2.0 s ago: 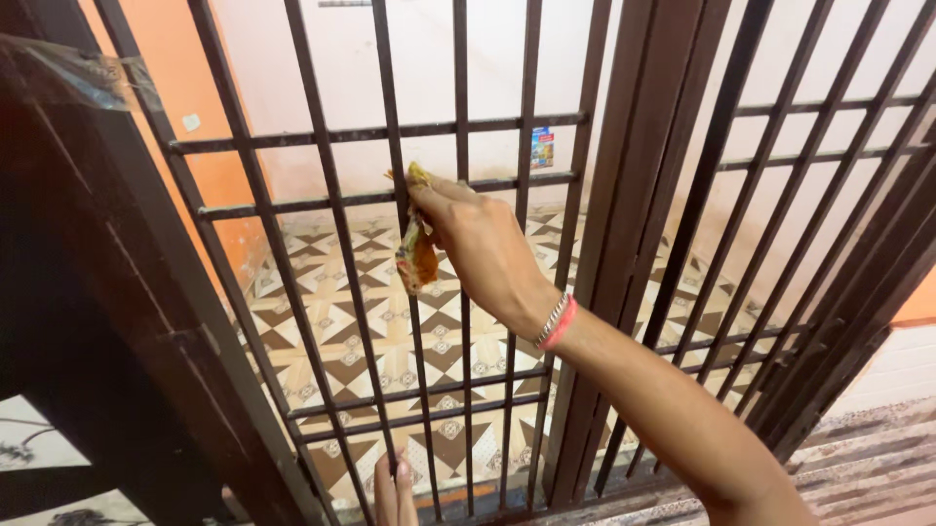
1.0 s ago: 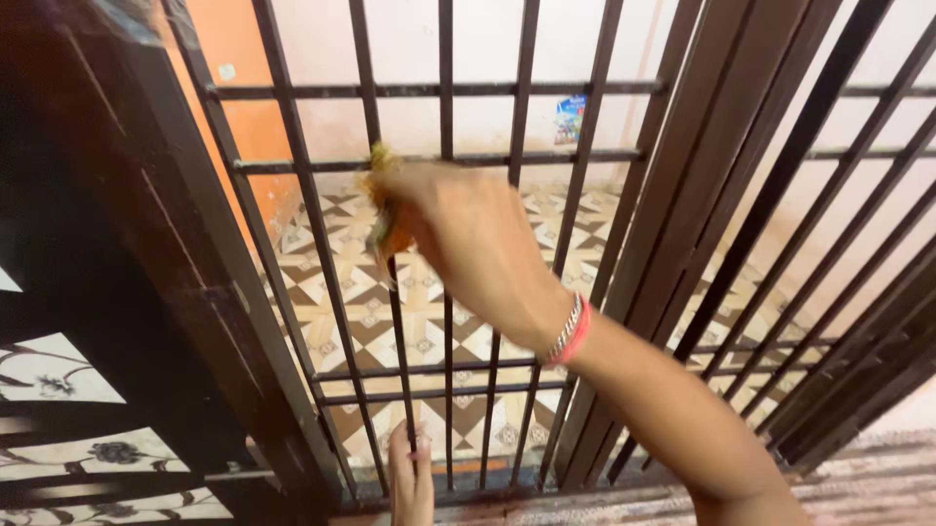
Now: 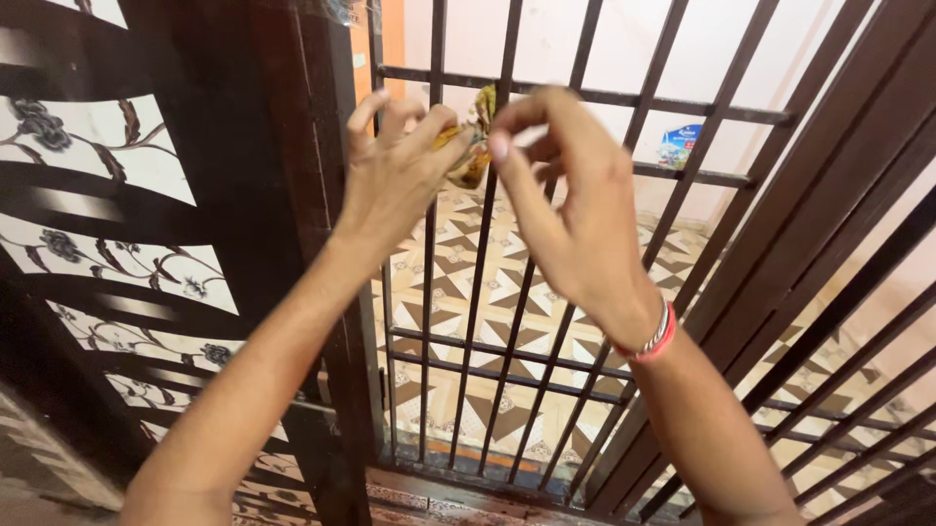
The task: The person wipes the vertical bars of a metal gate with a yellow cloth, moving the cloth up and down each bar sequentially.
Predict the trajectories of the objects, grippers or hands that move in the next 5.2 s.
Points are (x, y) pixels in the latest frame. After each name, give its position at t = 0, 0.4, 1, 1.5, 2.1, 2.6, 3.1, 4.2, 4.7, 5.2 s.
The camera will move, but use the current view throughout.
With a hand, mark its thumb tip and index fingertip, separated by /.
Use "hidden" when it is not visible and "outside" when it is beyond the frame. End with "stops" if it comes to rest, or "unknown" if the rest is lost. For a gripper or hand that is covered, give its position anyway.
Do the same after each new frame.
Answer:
yellow patterned cloth: (471, 143) (468, 120) (422, 129) (432, 147) (462, 185) (489, 173) (491, 239) (467, 328) (476, 277) (466, 269)
left hand: (442, 154)/(464, 137) (433, 147)/(442, 133) (375, 159)/(384, 117) (381, 159)/(392, 129) (425, 185)/(421, 156) (505, 167)/(468, 132) (496, 229)/(476, 211) (461, 314)/(458, 314) (467, 263)/(460, 260) (460, 260)/(441, 231)
right hand: (508, 132)/(507, 129) (581, 244)/(580, 245) (636, 262)/(630, 263) (605, 284)/(640, 265) (598, 300)/(606, 291) (554, 310)/(558, 302) (521, 306)/(521, 305) (530, 365)/(529, 370) stops

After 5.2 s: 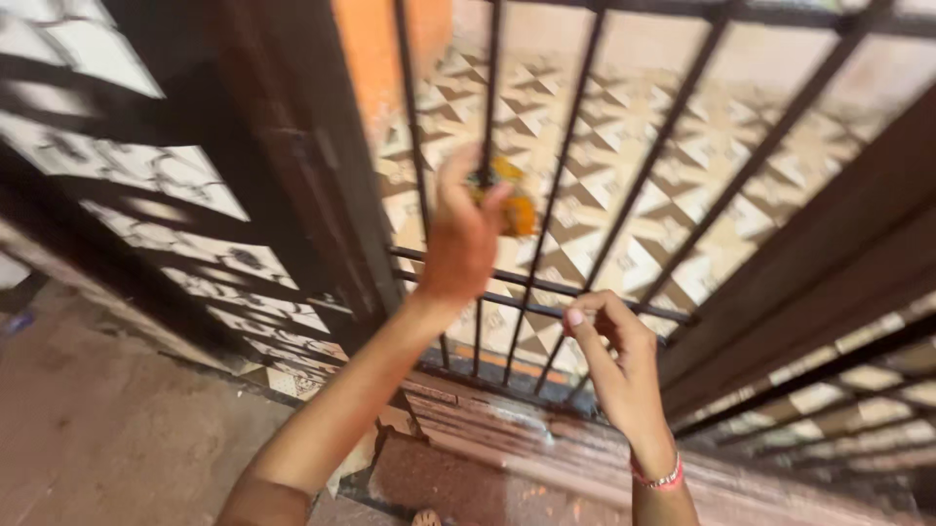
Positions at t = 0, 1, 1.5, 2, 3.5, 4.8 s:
yellow patterned cloth: (507, 197) (432, 81) (430, 205) (453, 245) (535, 310) (620, 374)
left hand: (500, 185)/(477, 147) (418, 78)/(393, 40) (424, 191)/(407, 164) (448, 244)/(441, 201) (474, 304)/(477, 299) (504, 423)/(492, 385)
right hand: (576, 310)/(573, 318) (522, 331)/(522, 333) (532, 344)/(528, 353) (506, 338)/(505, 330) (545, 303)/(551, 304) (625, 376)/(640, 360)

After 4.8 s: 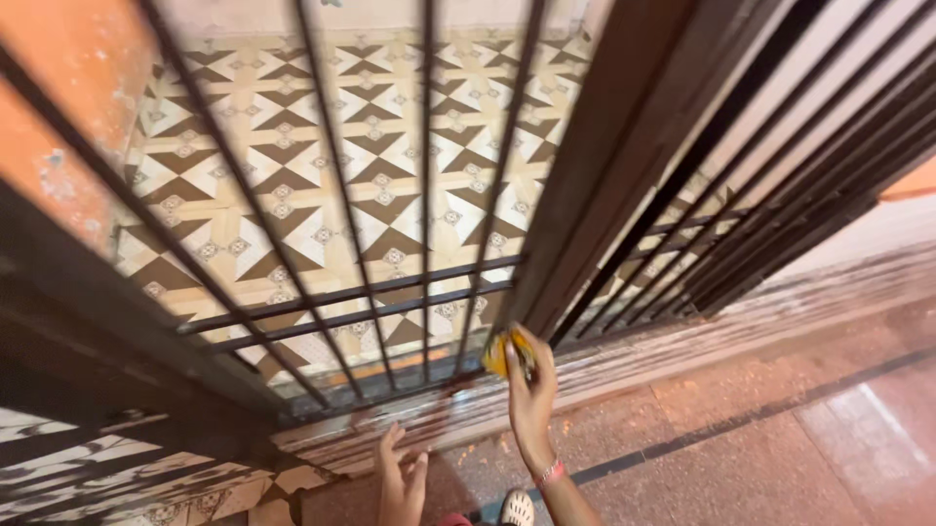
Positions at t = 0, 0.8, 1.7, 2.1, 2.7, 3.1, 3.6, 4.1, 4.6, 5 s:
yellow patterned cloth: (505, 351) (570, 267) (573, 283) (574, 289) (556, 311) (589, 303) (577, 315) (584, 319) (591, 322) (596, 324)
left hand: (425, 448)/(397, 418) (460, 352)/(436, 334) (444, 331)/(455, 317) (439, 326)/(453, 330) (434, 329)/(443, 334) (440, 334)/(446, 340) (453, 324)/(460, 331) (465, 331)/(466, 322) (478, 355)/(468, 349) (542, 363)/(533, 343)
right hand: (510, 350)/(515, 330) (585, 293)/(581, 251) (561, 291)/(550, 280) (575, 300)/(569, 278) (546, 325)/(555, 298) (576, 305)/(598, 280) (570, 310)/(574, 299) (565, 323)/(564, 308) (574, 321)/(579, 307) (597, 334)/(593, 317)

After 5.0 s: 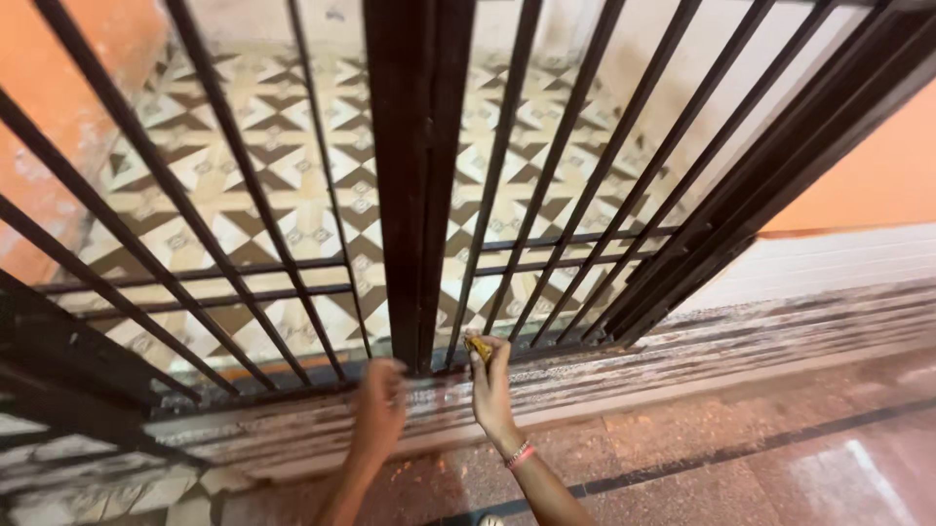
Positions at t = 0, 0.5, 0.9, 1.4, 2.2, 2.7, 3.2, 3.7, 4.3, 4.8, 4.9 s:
yellow patterned cloth: (478, 346) (445, 345) (449, 325) (446, 316) (448, 336) (452, 288) (436, 292) (442, 285) (452, 292) (454, 307) (457, 290)
left hand: (407, 380)/(400, 359) (453, 344)/(437, 335) (435, 340)/(412, 333) (449, 338)/(445, 324) (442, 338)/(439, 320) (449, 306)/(445, 282) (444, 308)/(448, 313) (449, 309)/(438, 280) (458, 310)/(442, 279) (460, 325)/(449, 298) (456, 309)/(449, 282)
right hand: (477, 356)/(477, 339) (458, 337)/(449, 323) (478, 317)/(491, 316) (461, 332)/(457, 311) (448, 346)/(448, 330) (464, 301)/(474, 274) (452, 320)/(438, 314) (455, 312)/(453, 286) (459, 323)/(459, 286) (455, 346)/(456, 311) (467, 336)/(465, 292)

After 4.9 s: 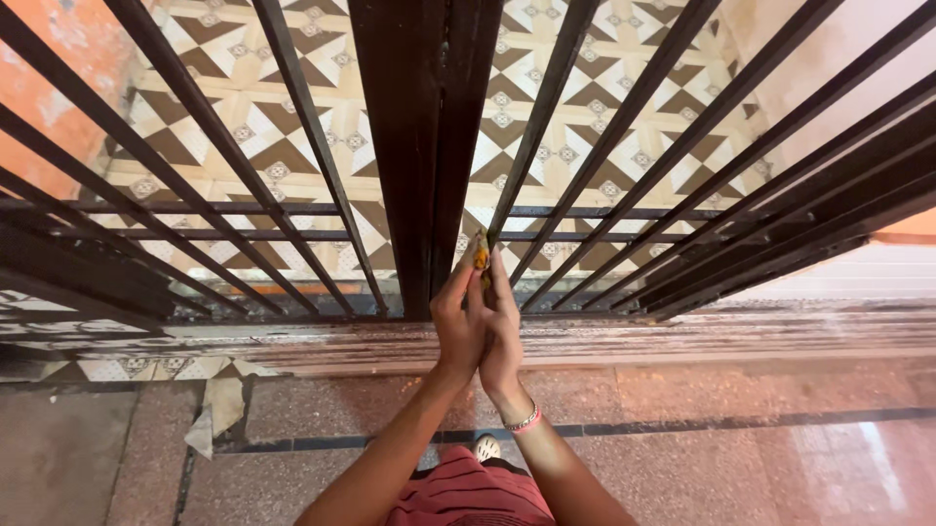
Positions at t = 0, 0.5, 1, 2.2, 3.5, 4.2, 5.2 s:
yellow patterned cloth: (481, 256) (457, 306) (470, 288) (473, 281) (472, 279) (460, 297) (506, 254)
left hand: (477, 277)/(473, 246) (450, 319)/(453, 306) (459, 302)/(459, 288) (474, 286)/(479, 274) (475, 294)/(478, 268) (453, 304)/(452, 292) (505, 273)/(506, 258)
right hand: (484, 310)/(490, 257) (458, 328)/(467, 294) (491, 299)/(500, 286) (480, 301)/(485, 266) (477, 319)/(488, 268) (463, 318)/(471, 288) (513, 276)/(514, 259)

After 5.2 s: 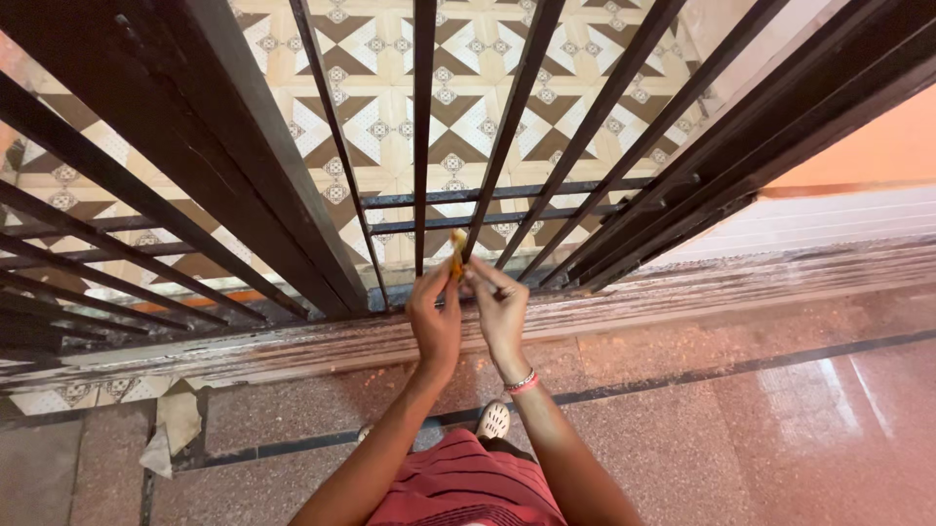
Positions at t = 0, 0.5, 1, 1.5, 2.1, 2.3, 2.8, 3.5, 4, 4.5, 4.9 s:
yellow patterned cloth: (458, 256) (457, 268) (463, 257) (466, 238) (475, 251) (480, 257) (473, 263) (475, 265) (474, 289) (493, 259) (498, 273)
left hand: (458, 277)/(457, 260) (455, 291)/(456, 277) (462, 272)/(464, 257) (468, 271)/(464, 243) (475, 287)/(459, 231) (474, 286)/(456, 237) (476, 277)/(457, 252) (475, 288)/(465, 281) (439, 290)/(440, 282) (486, 299)/(476, 259) (475, 326)/(475, 279)
right hand: (468, 278)/(467, 259) (471, 286)/(472, 266) (475, 275)/(476, 255) (477, 258)/(488, 231) (482, 255)/(482, 233) (478, 260)/(479, 233) (483, 266)/(481, 245) (498, 274)/(483, 266) (530, 289)/(536, 264) (501, 298)/(502, 284) (511, 292)/(542, 247)

